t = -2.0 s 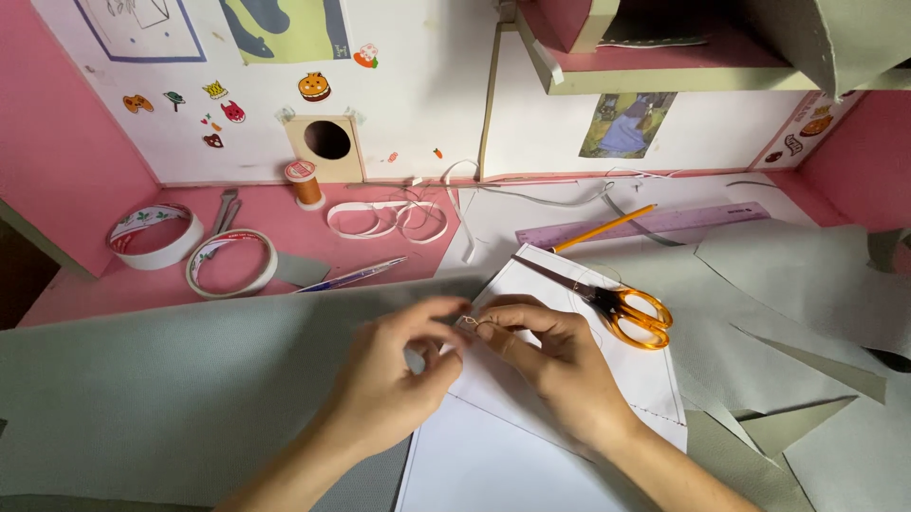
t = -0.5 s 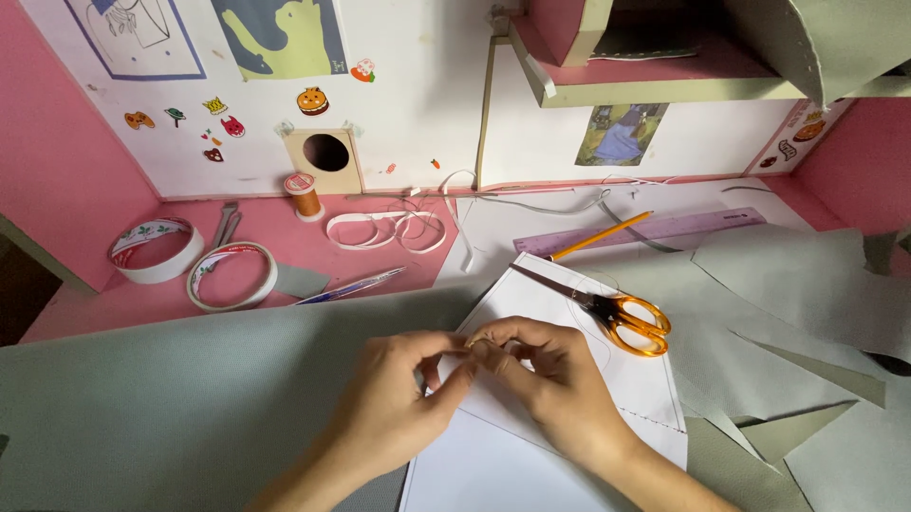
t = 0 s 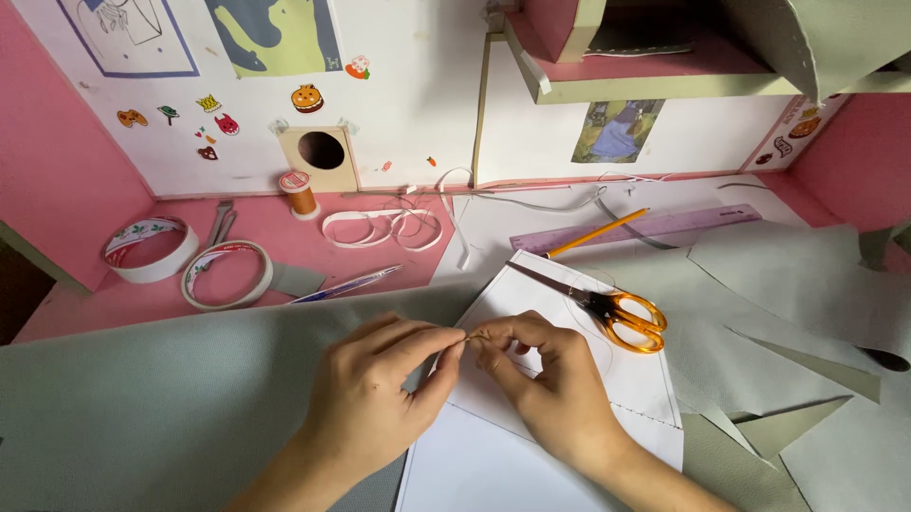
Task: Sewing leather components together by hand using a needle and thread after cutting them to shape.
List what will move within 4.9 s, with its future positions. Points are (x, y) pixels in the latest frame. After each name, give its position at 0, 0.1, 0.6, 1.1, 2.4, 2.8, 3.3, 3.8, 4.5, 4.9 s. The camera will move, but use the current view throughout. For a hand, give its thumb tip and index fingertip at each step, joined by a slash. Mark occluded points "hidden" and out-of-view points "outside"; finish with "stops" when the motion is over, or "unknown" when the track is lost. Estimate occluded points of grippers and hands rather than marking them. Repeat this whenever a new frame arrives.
orange-handled scissors: (598, 303) (598, 303) (598, 303) (598, 303) (598, 303) (606, 309) (677, 395) (536, 438) (522, 451) (523, 454)
needle with thread: (474, 337) (473, 339) (470, 343) (461, 351) hidden hidden hidden (632, 333) stops
left hand: (448, 340)/(461, 337) (447, 341)/(459, 346) (461, 358)/(461, 330) (432, 356)/(443, 356) (449, 330)/(452, 321) (383, 280)/(384, 273) (393, 286)/(409, 293) (456, 349)/(458, 343) (456, 369)/(455, 366) (461, 374)/(456, 373)
right hand: (477, 348)/(465, 345) (475, 351)/(461, 351) (472, 350)/(460, 353) (472, 356)/(451, 357) (501, 314)/(492, 291) (652, 337)/(623, 292) (706, 415)/(701, 384) (539, 451)/(506, 409) (524, 471)/(499, 406) (541, 468)/(495, 411)

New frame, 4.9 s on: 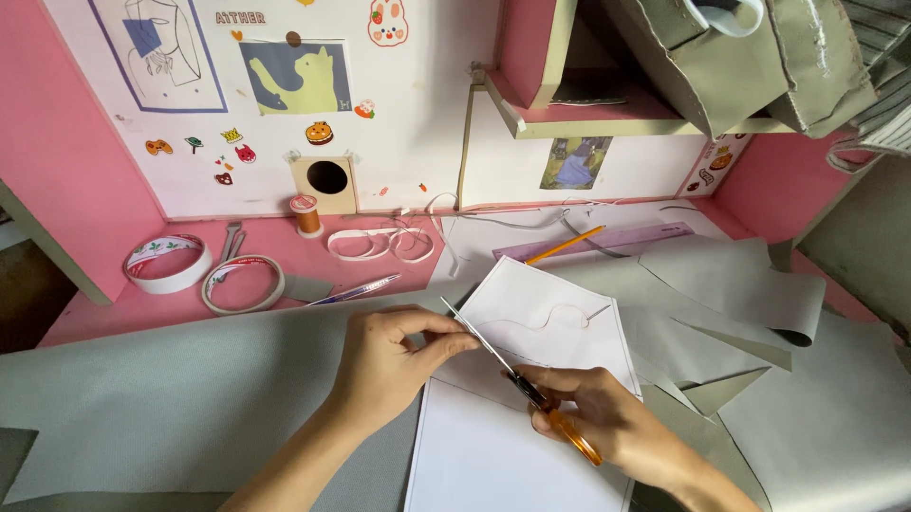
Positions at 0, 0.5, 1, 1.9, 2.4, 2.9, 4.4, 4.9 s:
orange-handled scissors: (525, 387) (525, 391) (522, 390) (624, 290) (650, 304) stops
needle with thread: (596, 313) (596, 313) (596, 313) (596, 313) (593, 325) (522, 354) (740, 330) outside
left hand: (473, 338)/(469, 337) (476, 344)/(473, 341) (480, 346)/(472, 346) (429, 293)/(441, 309) (361, 255)/(373, 277) (496, 365)/(496, 325) (591, 432)/(551, 489) (490, 372)/(449, 303)
right hand: (535, 416)/(496, 376) (527, 421)/(491, 377) (519, 427)/(494, 379) (612, 325)/(603, 309) (591, 326)/(599, 331) (534, 364)/(521, 367) (735, 320)/(715, 312) outside

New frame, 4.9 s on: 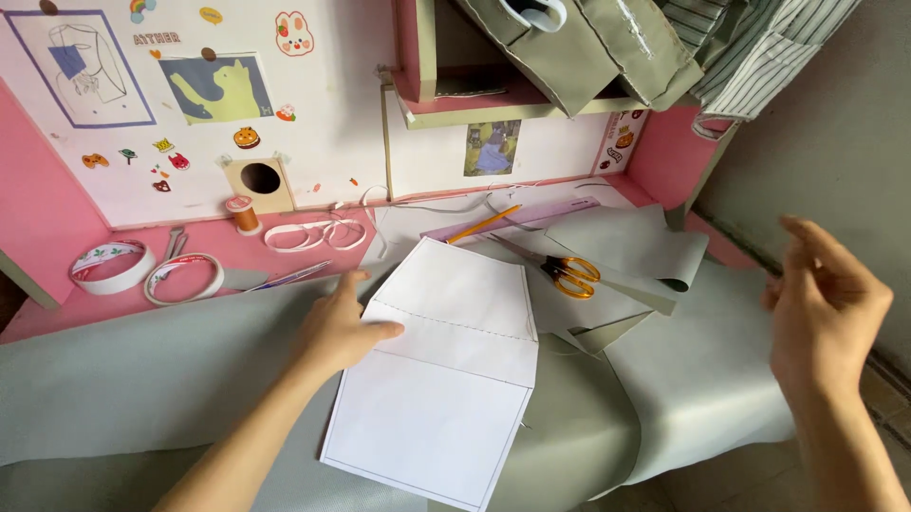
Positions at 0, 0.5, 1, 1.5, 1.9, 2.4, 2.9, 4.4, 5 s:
grey leather piece with white paper pattern: (441, 364) (336, 338) (339, 329) (338, 343) (337, 342) (337, 345) (334, 339) (341, 332) (338, 308)
needle with thread: (783, 235) (595, 232) (420, 284) (411, 294) (411, 294) (416, 294) (419, 298) (421, 295) (429, 289)
left hand: (399, 330)/(366, 277) (271, 314)/(268, 295) (386, 341)/(390, 323) (411, 345)/(408, 309) (413, 346)/(410, 308) (261, 318)/(218, 285) (287, 336)/(289, 330) (246, 383)/(324, 297) (295, 336)/(304, 321)
right hand: (795, 237)/(780, 222) (607, 232)/(599, 223) (428, 283)/(422, 282) (421, 296)/(416, 305) (422, 295)/(416, 303) (423, 297)/(419, 304) (425, 296)/(421, 305) (424, 293)/(424, 307) (431, 294)/(428, 308)

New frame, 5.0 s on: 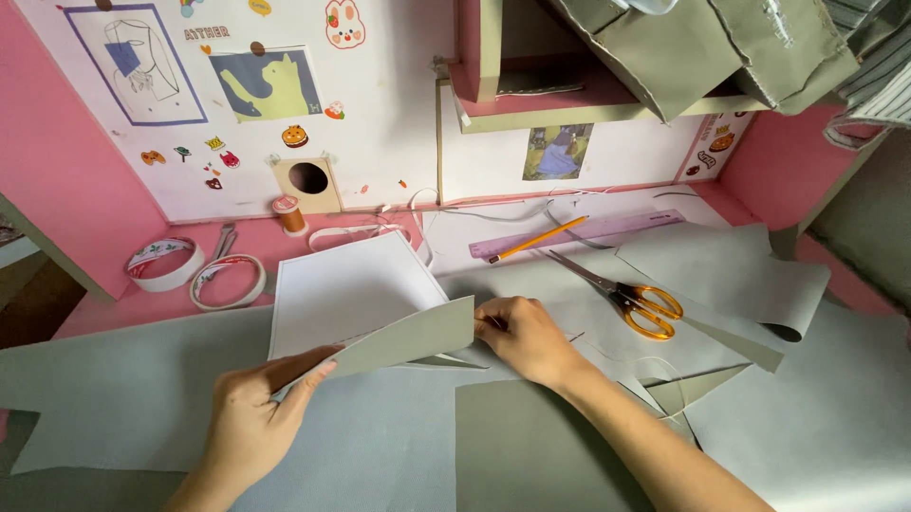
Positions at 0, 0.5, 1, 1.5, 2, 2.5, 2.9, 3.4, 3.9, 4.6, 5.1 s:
grey leather piece with white paper pattern: (377, 327) (376, 322) (400, 293) (403, 272) (403, 282) (369, 243) (377, 249) (385, 253) (319, 225) (357, 240) (372, 276)
needle with thread: (477, 321) (474, 325) (484, 320) (482, 310) (477, 338) hidden hidden hidden hidden hidden (486, 280)
triangular paper and leather scrap: (444, 361) (444, 361) (444, 361) (434, 312) (411, 343) (408, 282) (418, 285) (412, 305) (535, 283) (669, 224) (668, 247)
left hand: (325, 368)/(336, 351) (323, 360)/(326, 343) (338, 290)/(308, 334) (331, 264)/(302, 309) (341, 268)/(318, 314) (317, 273)/(320, 264) (327, 288)/(326, 315) (329, 291)/(324, 327) (277, 265)/(273, 269) (306, 276)/(301, 275) (326, 294)/(322, 308)
right hand: (478, 324)/(474, 339) (471, 328)/(468, 337) (473, 325)/(474, 341) (478, 307)/(480, 322) (465, 354)/(460, 361) (515, 276)/(519, 289) (459, 279)/(475, 250) (457, 311)/(459, 314) (587, 284)/(581, 283) (584, 237)/(583, 237) (512, 275)/(518, 286)

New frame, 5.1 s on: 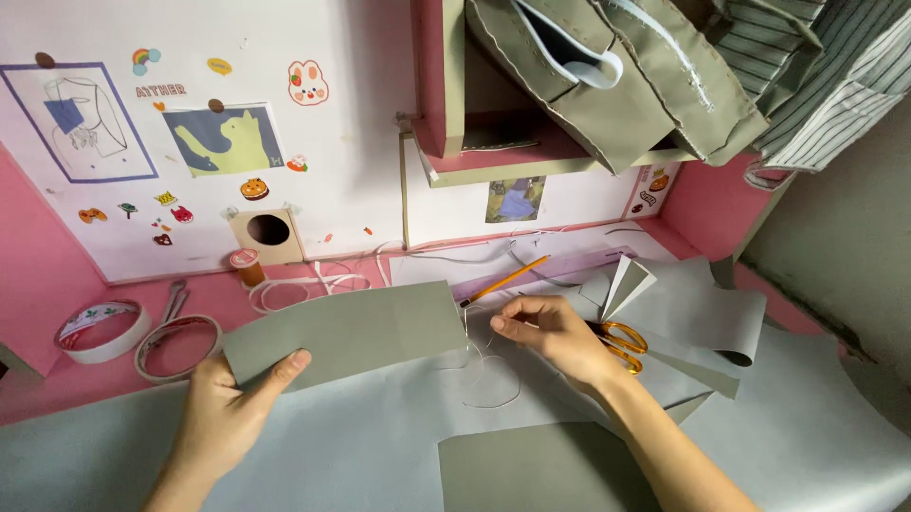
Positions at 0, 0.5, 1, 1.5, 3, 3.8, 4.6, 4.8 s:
grey leather piece with white paper pattern: (349, 334) (336, 303) (379, 433) (393, 446) (377, 456) (390, 451) stops
needle with thread: (465, 330) (477, 316) (465, 336) (454, 354) (448, 353) (409, 324) (152, 350) (185, 366)
left hand: (301, 358)/(295, 372) (274, 340)/(268, 350) (319, 376)/(293, 375) (443, 359)/(444, 338) (451, 353)/(453, 354) (398, 311)/(408, 318) (144, 357)/(136, 385) (173, 350)/(190, 362)
right hand: (491, 324)/(498, 334) (491, 322)/(476, 310) (486, 331)/(477, 316) (464, 367)/(465, 330) (456, 389)/(484, 354) (465, 384)/(486, 350) (472, 386)/(490, 355) (468, 390)/(481, 358)

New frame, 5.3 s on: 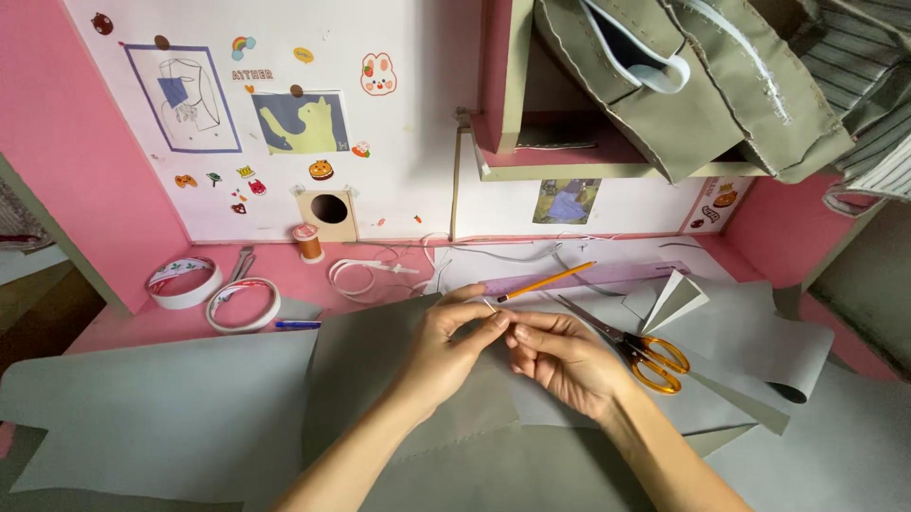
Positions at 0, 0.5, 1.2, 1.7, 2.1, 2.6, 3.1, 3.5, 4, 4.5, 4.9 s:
grey leather piece with white paper pattern: (413, 420) (413, 420) (467, 290) (431, 371) (439, 422) (437, 429) (437, 429) (436, 422) (444, 415) (466, 390) (437, 402)
needle with thread: (497, 310) (549, 302) (670, 262) (539, 298) (499, 454) (505, 462) (504, 466) (500, 469) (501, 471) (507, 452) (510, 452)
left hand: (508, 318)/(511, 322) (458, 341)/(440, 280) (368, 314)/(422, 292) (366, 471)/(395, 462) outside outside outside outside/(420, 508) (413, 477)/(442, 473) (367, 348)/(299, 273) (380, 358)/(389, 355)
right hand: (516, 333)/(495, 318) (544, 305)/(545, 312) (691, 262)/(709, 253) (553, 307)/(545, 323) (497, 456)/(492, 466) (501, 461)/(497, 474) (501, 464)/(498, 474) (499, 473)/(498, 476) (500, 470)/(494, 475) (508, 452)/(499, 462) (509, 456)/(504, 465)

